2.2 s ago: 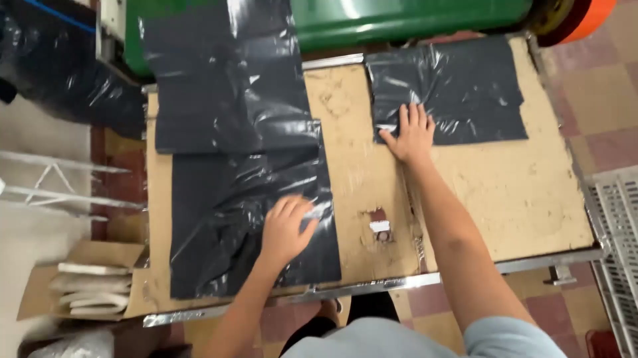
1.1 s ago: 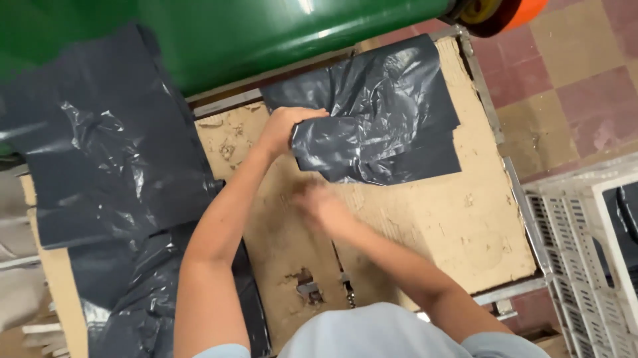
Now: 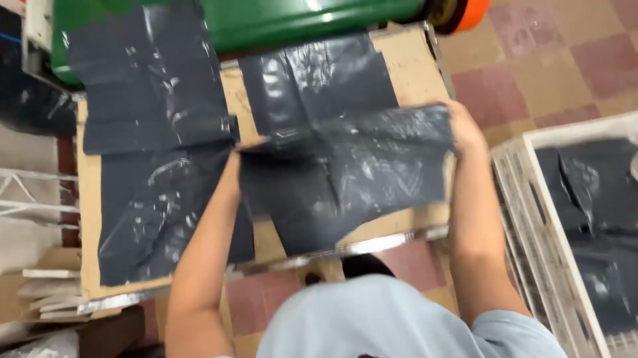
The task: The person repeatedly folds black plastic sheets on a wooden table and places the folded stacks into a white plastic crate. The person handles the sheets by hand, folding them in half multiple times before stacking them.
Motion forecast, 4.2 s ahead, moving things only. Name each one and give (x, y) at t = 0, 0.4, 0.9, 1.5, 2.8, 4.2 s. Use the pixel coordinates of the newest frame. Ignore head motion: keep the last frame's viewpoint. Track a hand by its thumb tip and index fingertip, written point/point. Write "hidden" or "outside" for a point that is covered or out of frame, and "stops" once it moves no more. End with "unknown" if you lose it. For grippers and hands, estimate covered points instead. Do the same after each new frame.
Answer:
black plastic sheet stack: (334, 149) (329, 96) (332, 104) (341, 107) (347, 151) (334, 159)
left hand: (280, 149)/(281, 142) (234, 98)/(262, 111) (283, 172)/(276, 176) (287, 145)/(288, 140) (279, 130)/(280, 133) (287, 254)/(291, 250)
right hand: (432, 100)/(428, 100) (382, 77)/(393, 63) (412, 136)/(419, 131) (428, 134)/(431, 132) (406, 134)/(409, 125) (296, 155)/(268, 143)

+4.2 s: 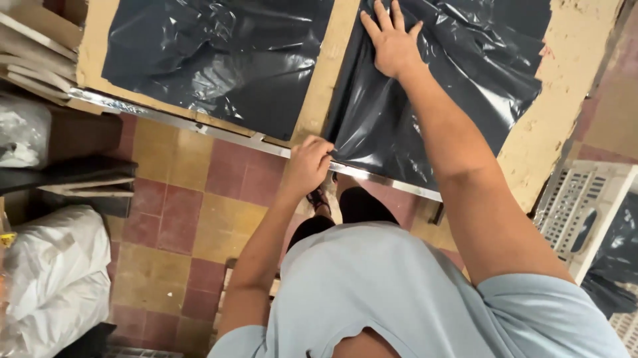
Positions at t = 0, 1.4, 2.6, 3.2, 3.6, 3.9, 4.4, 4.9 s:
black plastic sheet stack: (439, 80) (413, 82) (413, 60) (429, 84) (415, 90) (418, 96) (433, 93) (414, 117)
left hand: (326, 156)/(331, 154) (366, 4)/(340, 21) (437, 75)/(450, 29) (406, 52)/(409, 51) outside/(388, 5) (348, 59)/(353, 15) (363, 24)/(377, 18) (343, 110)/(353, 104)
right hand: (386, 49)/(363, 12) (503, 68)/(532, 67) (492, 33)/(516, 9) (520, 94)/(537, 82) (524, 92)/(525, 80) (496, 126)/(514, 91) (543, 109)/(550, 96) (458, 191)/(458, 183)

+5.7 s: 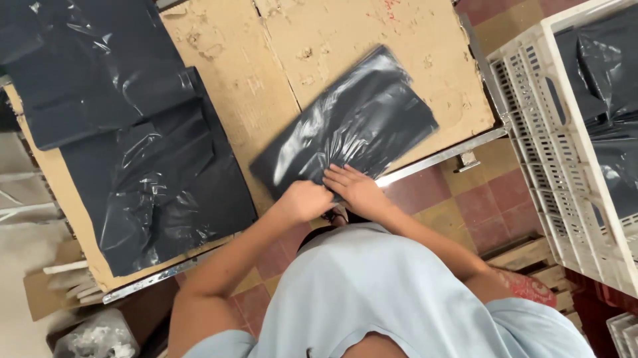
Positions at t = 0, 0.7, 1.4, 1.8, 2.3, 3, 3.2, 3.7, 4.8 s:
black plastic sheet stack: (346, 127) (367, 112) (358, 109) (365, 106) stops
black plastic sheet stack: (125, 124) (125, 124) (125, 124) (125, 124) (145, 184) (127, 187) (119, 191) (97, 277) (138, 132)
left hand: (332, 206)/(321, 203) (321, 109)/(312, 122) (386, 142)/(359, 99) (194, 175)/(189, 167) (86, 184)/(137, 188) (210, 267)/(181, 233) (156, 236)/(91, 238) outside (125, 213)/(118, 224)
right hand: (336, 202)/(325, 182) (422, 113)/(435, 90) (407, 95)/(411, 88) (283, 138)/(277, 127) (213, 140)/(221, 138) (178, 178)/(178, 154) (112, 165)/(107, 135) (259, 281)/(235, 283) (211, 126)/(240, 112)

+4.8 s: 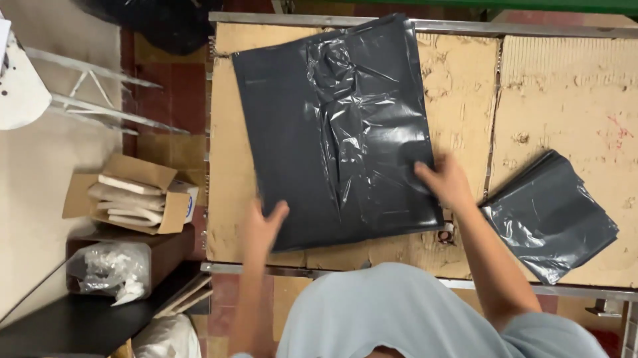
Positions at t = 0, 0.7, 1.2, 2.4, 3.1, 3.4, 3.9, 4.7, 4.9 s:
black plastic sheet stack: (337, 134) (340, 130) (338, 133) (361, 185) (375, 173) (375, 173) (375, 188) (411, 209) (470, 251)
left hand: (287, 204)/(261, 203) (308, 184)/(286, 156) (333, 133)/(339, 126) (299, 166)/(276, 139) (334, 132)/(318, 131) (356, 180)/(356, 147) (338, 262)/(329, 258) (383, 189)/(374, 183) (442, 269)/(432, 263)
right hand: (412, 166)/(434, 160) (386, 160)/(390, 136) (381, 67)/(390, 22) (356, 157)/(355, 133) (411, 129)/(416, 122) (359, 163)/(362, 137) (352, 254)/(347, 230) (416, 237)/(412, 233) (477, 258)/(470, 243)

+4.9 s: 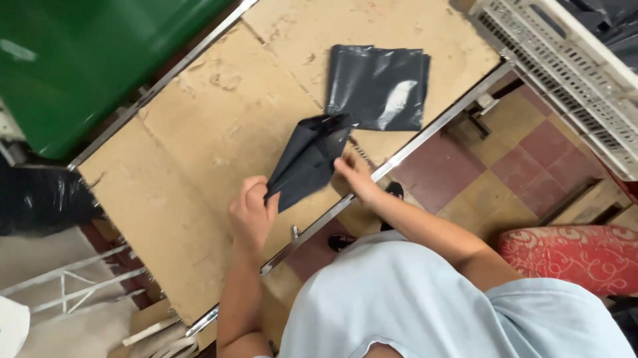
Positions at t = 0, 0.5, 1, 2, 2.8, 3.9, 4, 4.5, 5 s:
black plastic sheet stack: (379, 87) (379, 87) (387, 86) outside hidden hidden hidden hidden hidden
black plastic sheet stack: (309, 159) (372, 83) (389, 84) outside outside hidden hidden hidden hidden
black plastic sheet stack: hidden hidden hidden hidden hidden outside outside outside (37, 316)
black plastic sheet stack: hidden hidden hidden hidden hidden outside outside outside (313, 56)
left hand: (277, 186)/(265, 188) (330, 81)/(318, 89) (349, 79)/(336, 68) outside (482, 84)/(475, 81) (127, 118)/(145, 117) (102, 115)/(132, 111) (110, 176)/(128, 175) (220, 326)/(243, 290)
right hand: (335, 159)/(336, 154) (407, 87)/(412, 80) (427, 84)/(449, 46) outside (548, 2)/outside (266, 4)/(260, 10) outside (298, 43)/(304, 42) (336, 196)/(335, 150)

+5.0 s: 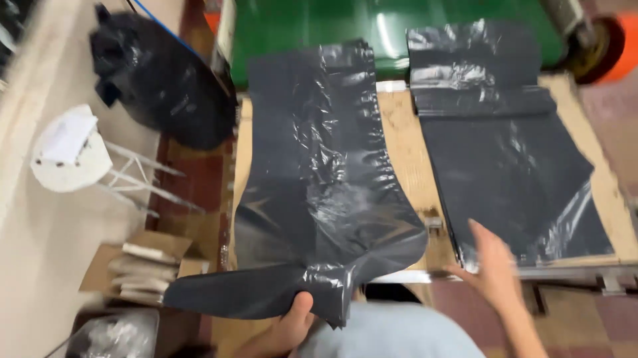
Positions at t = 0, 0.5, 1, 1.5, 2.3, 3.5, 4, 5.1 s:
black plastic sheet stack: (314, 184) (319, 159) (324, 155) (332, 157) (330, 184) (331, 216) (336, 213) (357, 210)
black plastic sheet stack: (498, 149) (498, 149) (498, 149) (498, 149) (498, 149) (498, 149) (498, 149) (512, 149)
left hand: (306, 299)/(333, 283) (264, 166)/(246, 165) (262, 223)/(258, 229) (337, 186)/(326, 166) (291, 203)/(292, 192) (287, 275)/(285, 268) (288, 212)/(283, 209) (463, 233)/(476, 214)
right hand: (452, 267)/(479, 229) (377, 167)/(381, 165) (388, 209)/(395, 207) (377, 151)/(382, 134) (378, 191)/(379, 183) (312, 273)/(311, 244) (354, 239)/(352, 240) (589, 196)/(597, 162)

